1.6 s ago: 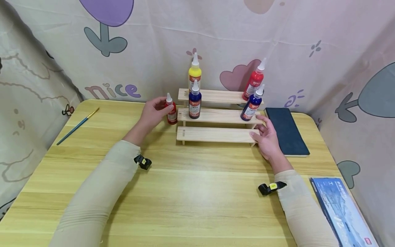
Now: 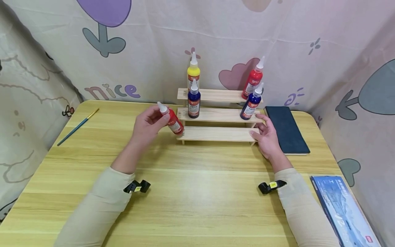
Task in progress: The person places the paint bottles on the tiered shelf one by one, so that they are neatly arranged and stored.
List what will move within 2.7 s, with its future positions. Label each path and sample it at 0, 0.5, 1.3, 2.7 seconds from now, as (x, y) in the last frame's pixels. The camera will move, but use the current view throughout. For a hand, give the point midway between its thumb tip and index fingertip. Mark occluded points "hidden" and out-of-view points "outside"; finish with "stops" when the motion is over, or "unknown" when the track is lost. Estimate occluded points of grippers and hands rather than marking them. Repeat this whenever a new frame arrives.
red paint bottle with white cap: (173, 121) (194, 122) (223, 123) (223, 124)
left hand: (164, 112) (188, 113) (224, 114) (225, 115)

